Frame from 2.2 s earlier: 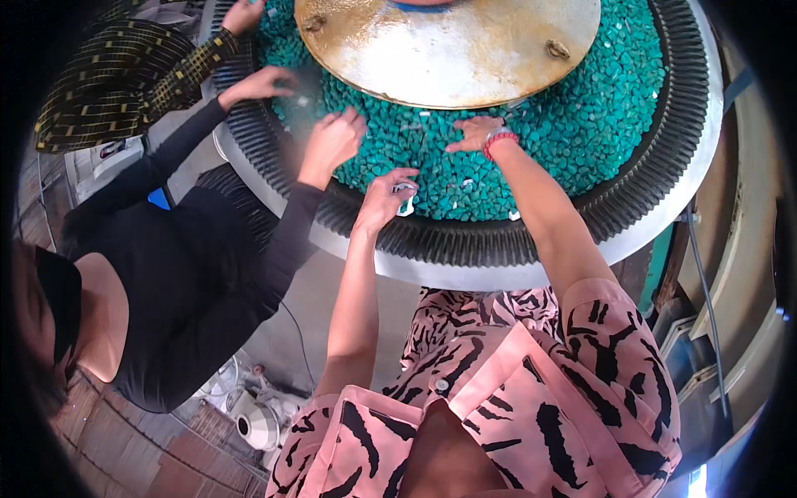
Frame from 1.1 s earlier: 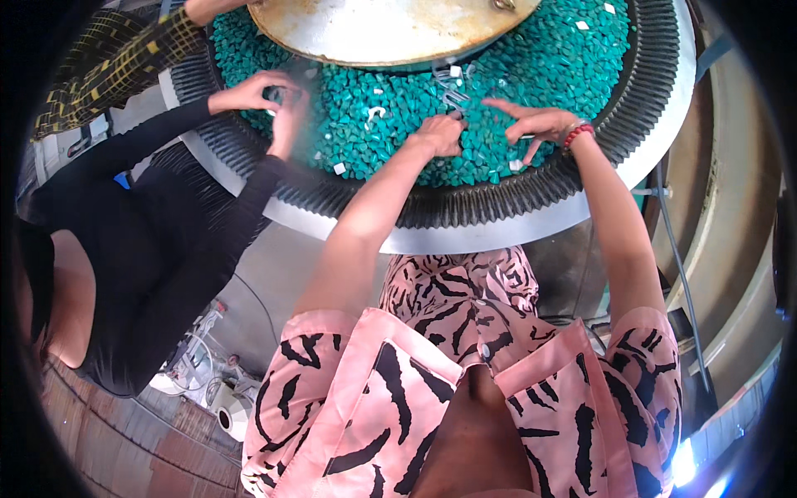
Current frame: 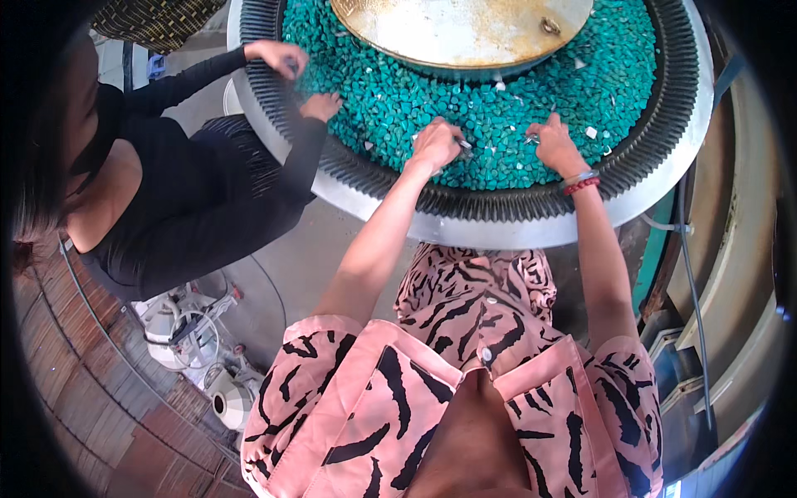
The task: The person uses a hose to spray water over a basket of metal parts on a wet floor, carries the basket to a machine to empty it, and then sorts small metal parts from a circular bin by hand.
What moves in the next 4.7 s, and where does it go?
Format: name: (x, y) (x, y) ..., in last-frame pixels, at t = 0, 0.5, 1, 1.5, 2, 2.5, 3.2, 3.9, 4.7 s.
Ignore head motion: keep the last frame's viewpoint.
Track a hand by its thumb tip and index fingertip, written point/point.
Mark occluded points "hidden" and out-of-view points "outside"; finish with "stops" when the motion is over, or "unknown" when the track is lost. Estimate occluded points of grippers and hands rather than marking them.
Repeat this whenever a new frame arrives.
bunch of silver metal buckles: (462, 146) (453, 163) (520, 154) (414, 170) (429, 159) (505, 152) (451, 151) (456, 123) hidden
left hand: (465, 148)/(463, 138) (452, 133)/(467, 138) (526, 167)/(527, 151) (408, 165)/(411, 130) (421, 154)/(419, 132) (504, 144)/(509, 138) (460, 150)/(460, 127) (467, 142)/(459, 123) (540, 5)/(546, 6)
right hand: (542, 140)/(529, 115) (508, 103)/(501, 102) (520, 140)/(512, 147) (506, 95)/(498, 86) (506, 163)/(498, 158) (543, 105)/(522, 96) (532, 111)/(514, 120) (550, 130)/(556, 110) outside

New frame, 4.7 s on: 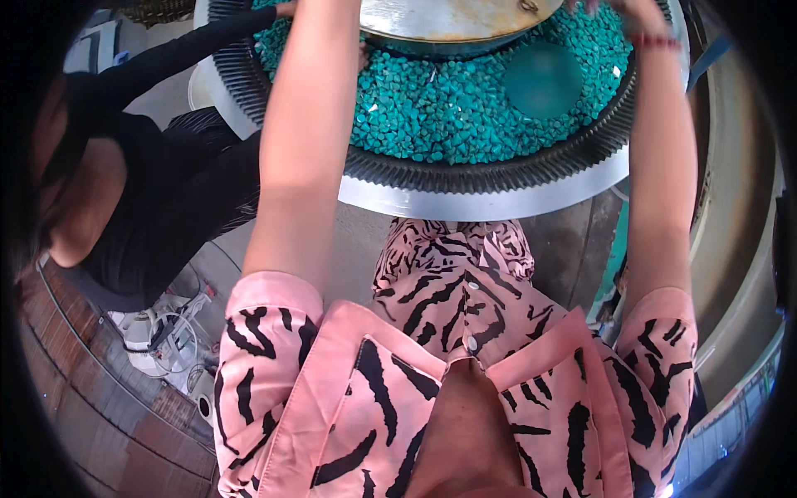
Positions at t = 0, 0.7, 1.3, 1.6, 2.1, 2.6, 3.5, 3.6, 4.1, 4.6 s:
bunch of silver metal buckles: hidden hidden hidden (489, 126) (423, 162) (423, 152) (422, 129) (439, 129) (449, 129) (480, 135)
left hand: outside (529, 116)/(533, 84) (432, 132)/(426, 133) (487, 135)/(479, 114) (433, 147)/(419, 145) (467, 137)/(467, 118) (420, 106)/(430, 112) (445, 117)/(447, 111) (449, 121)/(448, 108) (473, 135)/(479, 132)
right hand: outside (521, 77)/(517, 86) (498, 135)/(489, 99) (497, 145)/(479, 114) (454, 78)/(456, 67) (451, 104)/(450, 106) (524, 111)/(514, 86) (518, 121)/(507, 99) (493, 143)/(491, 125) (498, 132)/(486, 126)

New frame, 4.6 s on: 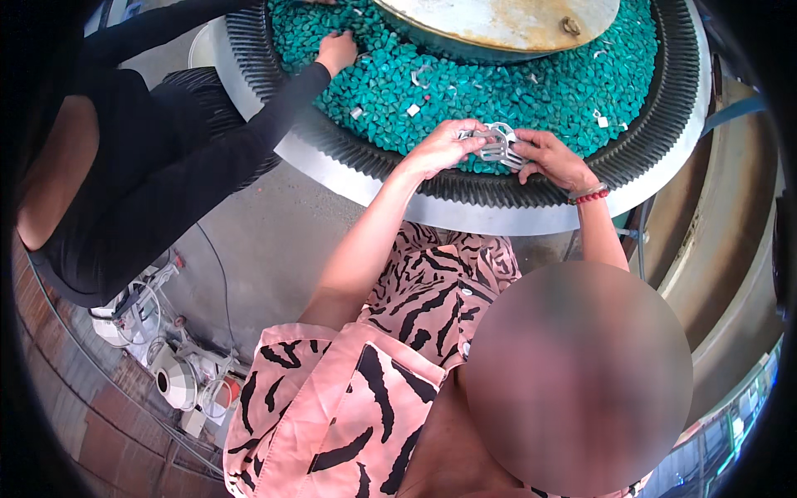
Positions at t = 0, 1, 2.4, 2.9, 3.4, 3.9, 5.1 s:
bunch of silver metal buckles: hidden hidden hidden (481, 164) (484, 118) hidden hidden
left hand: (485, 143)/(491, 141) outside (451, 150)/(438, 119) (472, 161)/(461, 150) (477, 92)/(488, 95) unknown
right hand: (515, 146)/(501, 136) (504, 49)/(519, 56) (475, 159)/(463, 123) (516, 128)/(509, 121) (517, 116)/(516, 101) (526, 88)/(531, 62) (501, 133)/(492, 129)

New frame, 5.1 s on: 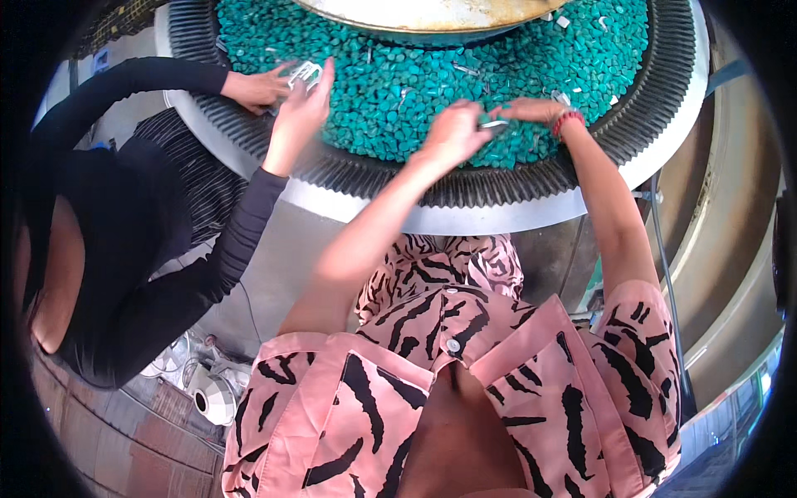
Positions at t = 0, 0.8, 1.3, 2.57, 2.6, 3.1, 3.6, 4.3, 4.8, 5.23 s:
bunch of silver metal buckles: (491, 124) (457, 119) (496, 128) (425, 132) (437, 134) (440, 113) (419, 129) hidden hidden hidden
left hand: (483, 133)/(477, 116) (478, 125)/(472, 119) (494, 140)/(494, 111) (441, 140)/(440, 120) (451, 142)/(449, 119) (433, 107)/(433, 106) (408, 111)/(411, 108) outside (448, 131)/(445, 119) (436, 116)/(438, 97)
right hand: (496, 121)/(487, 117) (481, 94)/(494, 99) (481, 89)/(460, 120) (457, 124)/(445, 111) (463, 115)/(444, 112) (468, 108)/(468, 94) (473, 128)/(471, 119) (510, 74)/(504, 70) (439, 77)/(447, 71) (489, 119)/(485, 110)

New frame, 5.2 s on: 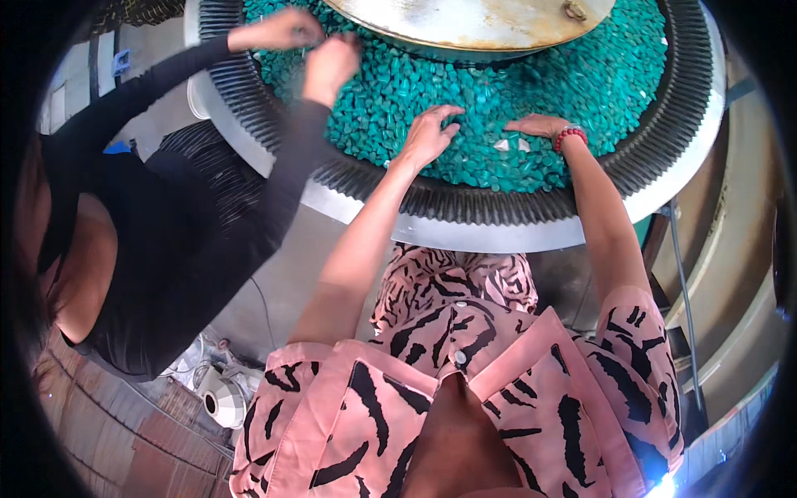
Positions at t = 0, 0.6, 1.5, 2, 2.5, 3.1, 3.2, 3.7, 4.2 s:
left hand: (455, 129)/(457, 110) (459, 126)/(472, 110) (432, 146)/(432, 140) (438, 138)/(452, 129) (455, 186)/(463, 179) (437, 173)/(442, 165) (428, 167)/(433, 159) (428, 157)/(424, 144) (432, 157)/(431, 150)
right hand: (506, 133)/(504, 125) (546, 168)/(522, 136) (498, 160)/(502, 140) (529, 68)/(531, 62) (524, 68)/(533, 61) (514, 128)/(490, 141) (521, 126)/(481, 133) (542, 139)/(539, 118) (506, 71)/(510, 59)

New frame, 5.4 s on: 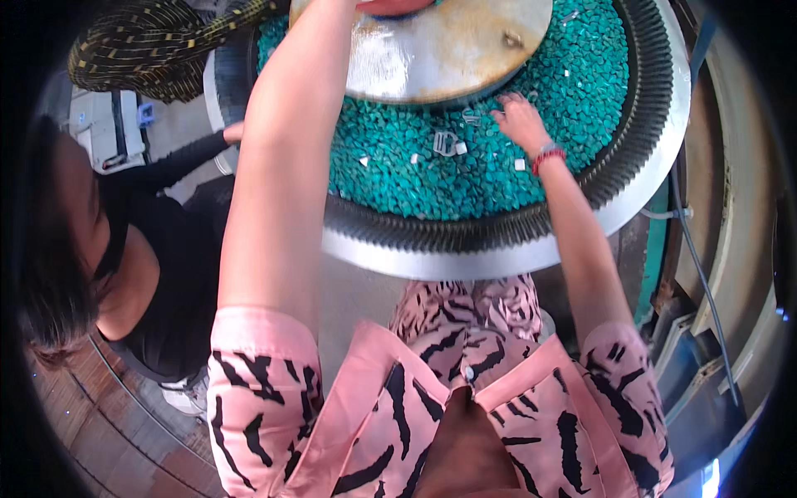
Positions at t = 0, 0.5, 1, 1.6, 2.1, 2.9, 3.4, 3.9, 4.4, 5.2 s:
bunch of silver metal buckles: hidden hidden hidden (439, 197) (382, 179) (441, 203) (405, 217) (444, 192) (425, 222) (461, 191)
left hand: outside (401, 33)/(402, 29) (451, 190)/(449, 177) (434, 206)/(437, 196) (376, 177)/(373, 165) (445, 196)/(437, 191) (408, 202)/(405, 193) (454, 203)/(437, 196) (436, 221)/(432, 213) (461, 188)/(454, 177)
right hand: (484, 122)/(489, 107) (462, 131)/(473, 125) (490, 161)/(490, 167) (476, 170)/(453, 171) (429, 197)/(427, 197) (455, 183)/(459, 189) (444, 158)/(457, 165) (473, 154)/(483, 153) (471, 120)/(486, 112) (472, 157)/(457, 170)

